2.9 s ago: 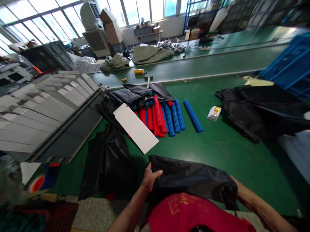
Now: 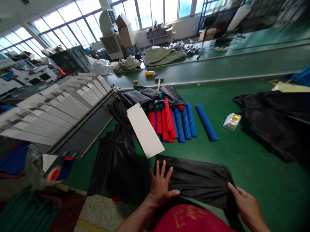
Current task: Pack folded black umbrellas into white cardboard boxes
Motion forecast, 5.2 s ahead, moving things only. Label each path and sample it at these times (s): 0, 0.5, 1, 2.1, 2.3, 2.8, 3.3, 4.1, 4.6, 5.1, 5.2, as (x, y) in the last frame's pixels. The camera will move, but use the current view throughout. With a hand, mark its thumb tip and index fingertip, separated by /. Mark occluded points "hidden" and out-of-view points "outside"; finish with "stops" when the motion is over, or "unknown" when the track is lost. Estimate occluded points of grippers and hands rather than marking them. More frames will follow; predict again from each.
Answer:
black bagged umbrella: (195, 182) (205, 182) (216, 181) (230, 173) (229, 175) (234, 177) (230, 174) (217, 174) (218, 147) (227, 134) (223, 132)
white cardboard box: (145, 131) (146, 131) (144, 138) (170, 177) (171, 173) (168, 173) (168, 176) (167, 175) (186, 166) (211, 146) (209, 144)
left hand: (179, 193)/(172, 168) (154, 157)/(147, 153) (140, 154)/(138, 152) (155, 176)/(154, 173) (159, 172)/(158, 167) (197, 153)/(194, 153) (195, 154)/(193, 157) (148, 164)/(138, 165) unknown

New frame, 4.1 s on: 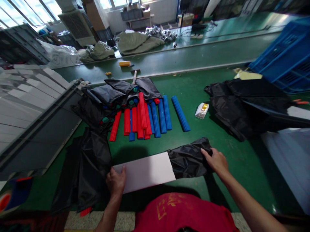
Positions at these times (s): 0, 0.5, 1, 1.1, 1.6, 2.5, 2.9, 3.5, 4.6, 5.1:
black bagged umbrella: (188, 161) (186, 139) (179, 135) (179, 130) (179, 136) (205, 137) (209, 149) (194, 137) (171, 137) (172, 136)
white cardboard box: (144, 172) (158, 162) (168, 149) (169, 144) (176, 150) (184, 137) (184, 151) (178, 153) (174, 151) (174, 150)
right hand: (202, 149)/(210, 150) (177, 142)/(183, 143) (167, 150)/(170, 142) (165, 149)/(169, 140) (180, 158)/(177, 144) outside outside/(122, 204) (185, 137)/(189, 128) (190, 133)/(194, 133) (190, 130)/(195, 131)

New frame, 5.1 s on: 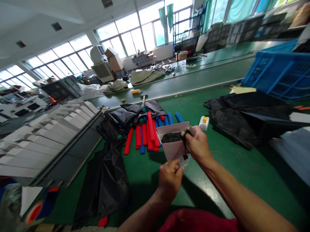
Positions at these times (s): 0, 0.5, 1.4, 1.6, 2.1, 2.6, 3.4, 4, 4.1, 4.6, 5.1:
black bagged umbrella: (172, 137) (172, 137) (171, 135) (172, 134) (172, 135) (171, 136) (173, 133) (180, 135) (180, 134) (178, 133) (183, 133)
white cardboard box: (174, 147) (174, 147) (174, 145) (176, 147) (177, 147) (176, 147) (179, 146) (180, 146) (180, 146) (178, 146) (181, 145)
left hand: (182, 166)/(181, 161) (191, 157)/(188, 156) (184, 157)/(185, 154) (166, 139)/(166, 137) (160, 135)/(160, 136) (160, 136)/(160, 139) (177, 145)/(179, 141) (181, 143)/(179, 134) (180, 139)/(178, 136) (169, 133)/(172, 135) (178, 134)/(176, 137)
right hand: (182, 131)/(188, 133) (182, 131)/(186, 132) (181, 129)/(185, 130) (181, 128)/(185, 129) (181, 130)/(186, 131) (181, 129)/(185, 130) (182, 129)/(185, 129) (182, 128)/(185, 129) (183, 129)/(185, 129) (181, 130)/(185, 129) (191, 126)/(186, 129)

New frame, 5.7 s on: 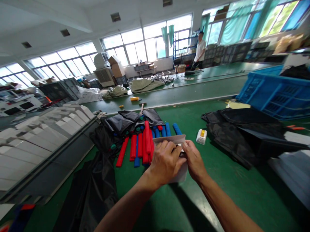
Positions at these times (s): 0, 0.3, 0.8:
left hand: (183, 156)/(181, 150) (174, 147)/(174, 151) (174, 146)/(171, 149)

